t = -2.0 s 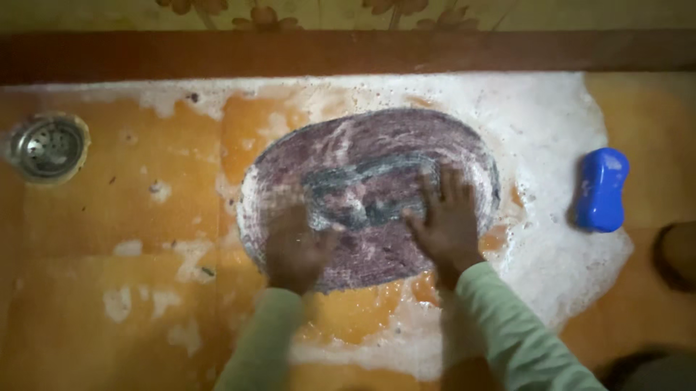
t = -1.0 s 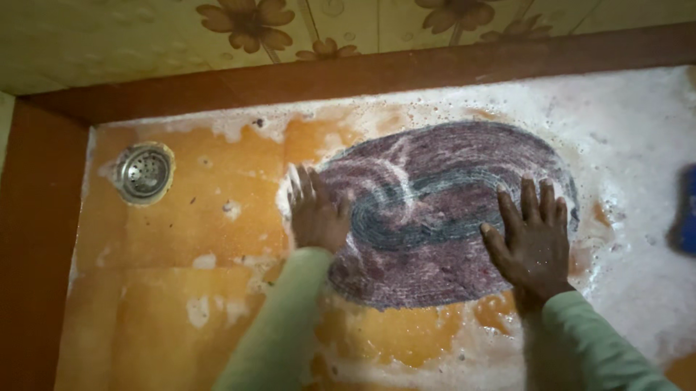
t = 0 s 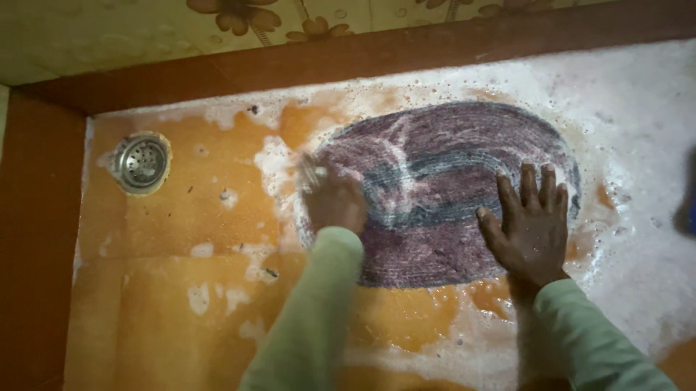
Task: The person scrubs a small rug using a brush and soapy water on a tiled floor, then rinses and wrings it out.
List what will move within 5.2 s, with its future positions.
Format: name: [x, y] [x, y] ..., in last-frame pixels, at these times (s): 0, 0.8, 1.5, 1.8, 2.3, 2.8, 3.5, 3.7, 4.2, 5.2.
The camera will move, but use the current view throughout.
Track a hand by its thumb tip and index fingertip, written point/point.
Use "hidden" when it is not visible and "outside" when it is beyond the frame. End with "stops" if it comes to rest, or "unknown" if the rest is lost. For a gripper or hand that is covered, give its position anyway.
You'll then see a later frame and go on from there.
left hand: [356, 184]/[322, 156] [420, 232]/[413, 203] [357, 202]/[341, 170] [338, 181]/[311, 150] [342, 191]/[320, 158] [342, 190]/[319, 157] [340, 187]/[317, 156] [337, 190]/[315, 160] [335, 193]/[315, 161] [337, 187]/[315, 154]
right hand: [480, 210]/[504, 170] [478, 212]/[497, 172] [476, 208]/[499, 169] [477, 199]/[506, 155] [413, 236]/[422, 188] [390, 197]/[402, 157] [443, 230]/[462, 182] [490, 151]/[535, 116] [472, 188]/[499, 146] [420, 241]/[437, 193]

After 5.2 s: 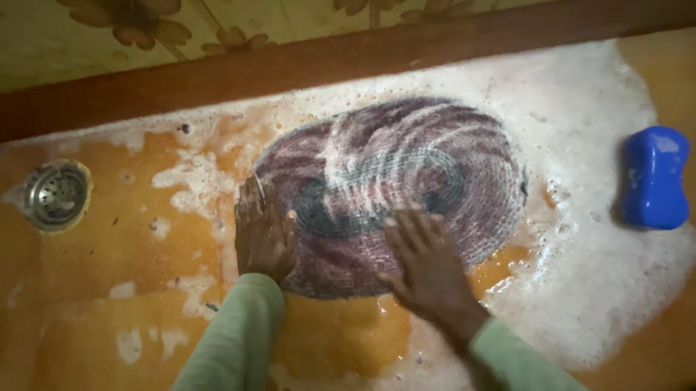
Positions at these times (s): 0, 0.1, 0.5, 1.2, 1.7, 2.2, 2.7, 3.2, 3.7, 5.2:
left hand: [290, 214]/[264, 181] [290, 214]/[265, 180] [288, 211]/[265, 180] [291, 215]/[268, 182] [290, 218]/[264, 184] [292, 219]/[268, 183] [294, 219]/[276, 183] [298, 219]/[284, 182] [299, 220]/[283, 183] [356, 211]/[317, 187]
right hand: [379, 262]/[392, 211] [413, 236]/[441, 184] [307, 173]/[311, 134] [348, 272]/[354, 224] [359, 216]/[376, 174] [436, 160]/[479, 124] [428, 224]/[458, 173] [387, 280]/[390, 230] [349, 246]/[355, 199] [424, 205]/[432, 169]

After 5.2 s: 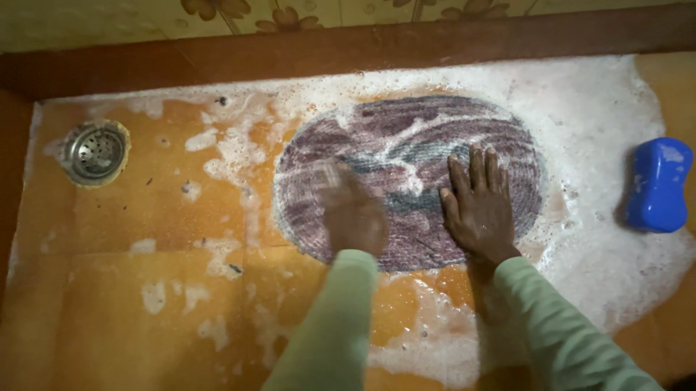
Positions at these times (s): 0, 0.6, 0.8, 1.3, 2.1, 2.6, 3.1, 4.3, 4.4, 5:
oval maroon and grey rug: [409, 182] [409, 182] [409, 182] [409, 182] [409, 182] [409, 182] [409, 182] [409, 182] [409, 182] [407, 162]
left hand: [379, 190]/[344, 164] [327, 171]/[299, 149] [374, 167]/[361, 145] [323, 166]/[299, 139] [369, 150]/[349, 128] [325, 188]/[306, 156] [412, 225]/[400, 186] [378, 219]/[357, 176] [360, 201]/[323, 162] [370, 145]/[350, 113]
right hand: [444, 190]/[454, 158] [444, 192]/[449, 161] [445, 192]/[450, 161] [446, 192]/[449, 161] [453, 195]/[461, 161] [454, 198]/[458, 164] [432, 214]/[438, 179] [417, 233]/[426, 193] [439, 218]/[463, 173] [420, 139]/[432, 109]

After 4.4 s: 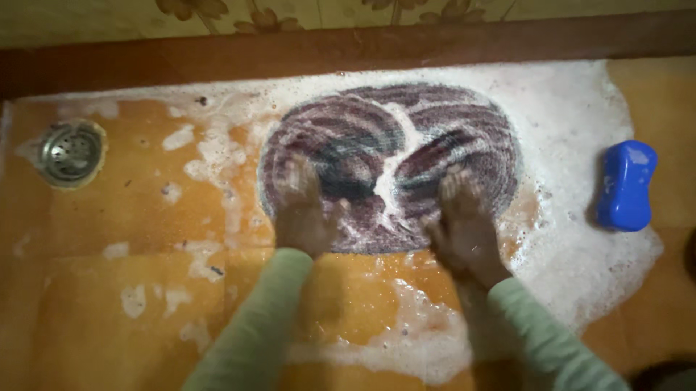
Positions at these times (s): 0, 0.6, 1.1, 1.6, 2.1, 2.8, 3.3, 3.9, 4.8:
oval maroon and grey rug: [390, 168] [387, 154] [386, 215] [388, 208] [391, 212] [387, 177] [384, 205] [386, 220] [383, 225]
left hand: [343, 198]/[305, 159] [354, 143]/[334, 111] [366, 219]/[334, 167] [367, 237]/[348, 188] [368, 264]/[350, 211] [356, 176]/[327, 99] [339, 197]/[350, 178] [373, 192]/[362, 175] [317, 228]/[317, 179]
right hand: [420, 216]/[444, 172] [403, 137]/[416, 108] [401, 251]/[418, 187] [397, 244]/[423, 192] [400, 269]/[418, 212] [431, 168]/[464, 103] [446, 190]/[437, 177] [391, 182]/[407, 169] [440, 241]/[452, 176]

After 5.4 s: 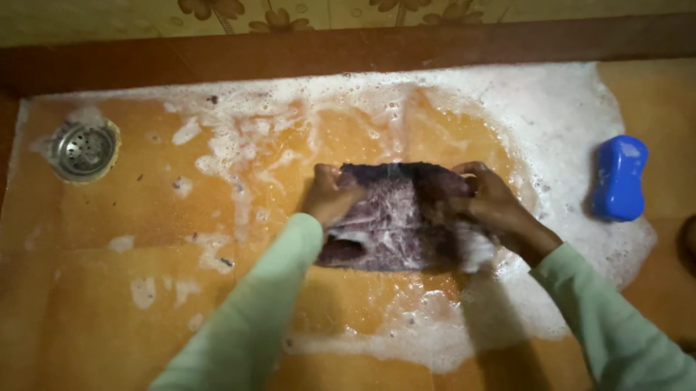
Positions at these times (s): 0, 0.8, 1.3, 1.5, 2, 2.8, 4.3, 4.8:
oval maroon and grey rug: [396, 216] [399, 207] [402, 210] [395, 211] [400, 215] [399, 197] [398, 189] [400, 178]
left hand: [366, 192]/[337, 170] [392, 192]/[384, 169] [390, 196]/[377, 161] [345, 221]/[365, 195] [356, 245]/[391, 236] [394, 195]/[385, 189] [387, 207]/[389, 178] [385, 195]/[379, 191]
right hand: [441, 208]/[450, 174] [400, 184]/[411, 168] [402, 190]/[416, 162] [435, 238]/[437, 194] [433, 255]/[420, 236] [424, 230]/[438, 204] [395, 216]/[400, 174] [407, 193]/[407, 164]

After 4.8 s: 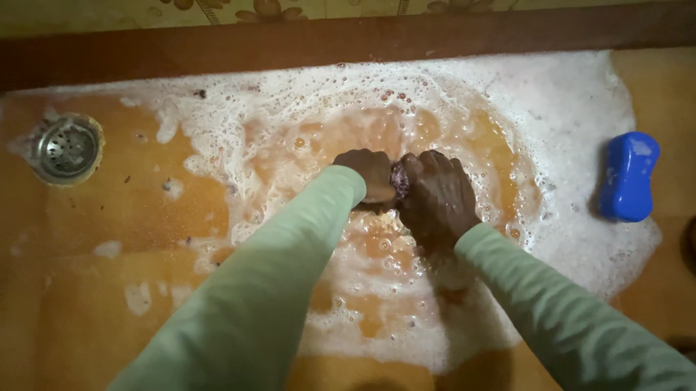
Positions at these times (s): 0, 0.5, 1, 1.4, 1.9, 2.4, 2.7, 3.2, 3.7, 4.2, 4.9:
oval maroon and grey rug: [399, 181] [398, 193] [400, 199] [405, 188] [410, 208] [411, 222] [410, 214] [406, 218] [404, 217] [402, 223] [404, 224]
left hand: [383, 199]/[376, 194] [392, 222]/[390, 165] [391, 202]/[385, 176] [395, 203]/[383, 188] [409, 240]/[402, 179] [418, 240]/[392, 202] [411, 233]/[387, 195] [408, 247]/[396, 190] [403, 246]/[381, 203] [397, 252]/[378, 207] [401, 252]/[380, 209]
right hand: [406, 198]/[406, 168] [400, 213]/[403, 170] [406, 209]/[401, 169] [414, 206]/[411, 166] [416, 233]/[410, 181] [412, 234]/[407, 201] [417, 230]/[411, 193] [418, 247]/[415, 196] [410, 244]/[414, 196] [405, 249]/[416, 203] [408, 250]/[416, 202]

